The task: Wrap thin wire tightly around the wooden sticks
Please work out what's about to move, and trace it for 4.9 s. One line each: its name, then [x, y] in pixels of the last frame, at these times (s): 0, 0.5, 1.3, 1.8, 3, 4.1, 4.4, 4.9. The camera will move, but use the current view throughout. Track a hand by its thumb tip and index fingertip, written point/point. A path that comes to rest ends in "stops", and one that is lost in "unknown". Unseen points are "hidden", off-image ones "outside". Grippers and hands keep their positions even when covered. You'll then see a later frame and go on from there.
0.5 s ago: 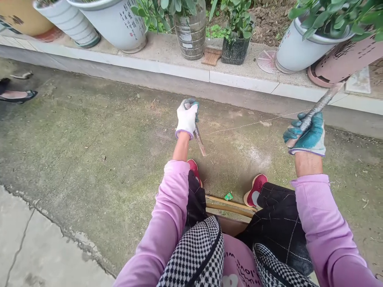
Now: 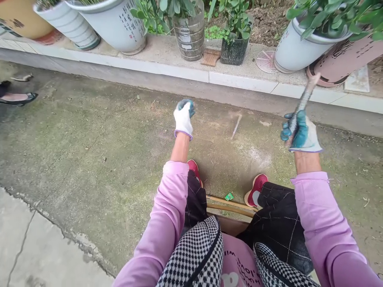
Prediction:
thick wire-wrapped wooden stick: [302, 108] [251, 127] [248, 133] [240, 149] [251, 133] [254, 126] [236, 154] [249, 130]
thin wire-wrapped wooden stick: [236, 127] [239, 133] [244, 145] [247, 139] [227, 150] [222, 151] stops
left hand: [190, 101]/[189, 101] [245, 135]/[251, 129] [239, 134]/[237, 135] [230, 144]/[231, 145] [236, 141]/[241, 143] [233, 138]/[241, 140] [230, 140]/[233, 142] [232, 139]/[239, 139]
right hand: [298, 109]/[288, 118] [252, 132]/[250, 139] [251, 137]/[247, 146] [243, 156]/[251, 156] [250, 140]/[258, 142] [252, 135]/[252, 137] [239, 162]/[245, 162] [249, 138]/[254, 141]

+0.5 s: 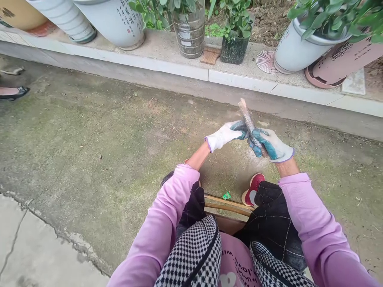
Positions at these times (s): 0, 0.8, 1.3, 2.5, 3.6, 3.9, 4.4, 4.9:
thick wire-wrapped wooden stick: [250, 126] [247, 132] [239, 148] [250, 132] [254, 125] [235, 153] [248, 130] [236, 150]
thin wire-wrapped wooden stick: [238, 133] [243, 144] [246, 139] [225, 149] [221, 150] stops
left hand: [244, 134]/[251, 128] [238, 133]/[236, 134] [229, 144]/[229, 144] [235, 140]/[239, 142] [232, 137]/[240, 139] [229, 139]/[232, 141] [230, 139]/[238, 139] [232, 136]/[230, 137]
right hand: [251, 132]/[249, 139] [250, 136]/[246, 145] [242, 155]/[249, 155] [248, 140]/[256, 141] [251, 134]/[251, 136] [238, 162]/[244, 162] [248, 137]/[253, 140] [241, 159]/[241, 159]

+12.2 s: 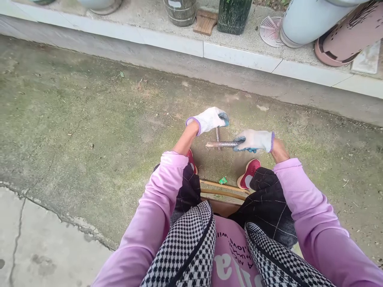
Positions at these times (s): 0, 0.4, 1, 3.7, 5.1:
thick wire-wrapped wooden stick: [228, 144] [249, 113] [236, 136] [229, 145] [246, 110]
left hand: [224, 125]/[225, 126] [227, 128]/[232, 129] [224, 126]/[223, 129] [224, 128]/[223, 129] [228, 126]/[234, 127]
right hand: [234, 150]/[239, 149] [243, 122]/[249, 123] [240, 142]/[244, 143] [234, 153]/[237, 150] [242, 120]/[247, 121]

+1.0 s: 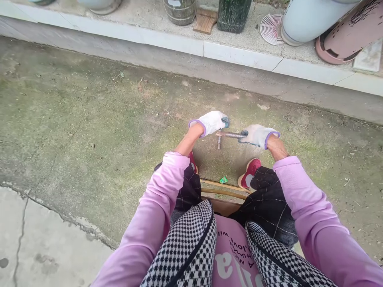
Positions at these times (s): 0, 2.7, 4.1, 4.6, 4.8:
thick wire-wrapped wooden stick: [236, 136] [229, 144] [247, 109] [232, 138] [240, 127]
left hand: [224, 126]/[223, 129] [224, 127]/[223, 129] [228, 125]/[234, 127] [224, 128]/[224, 131] unknown
right hand: [240, 141]/[244, 142] [235, 152]/[237, 150] [242, 119]/[247, 120] [238, 144]/[244, 144] [244, 133]/[248, 135]

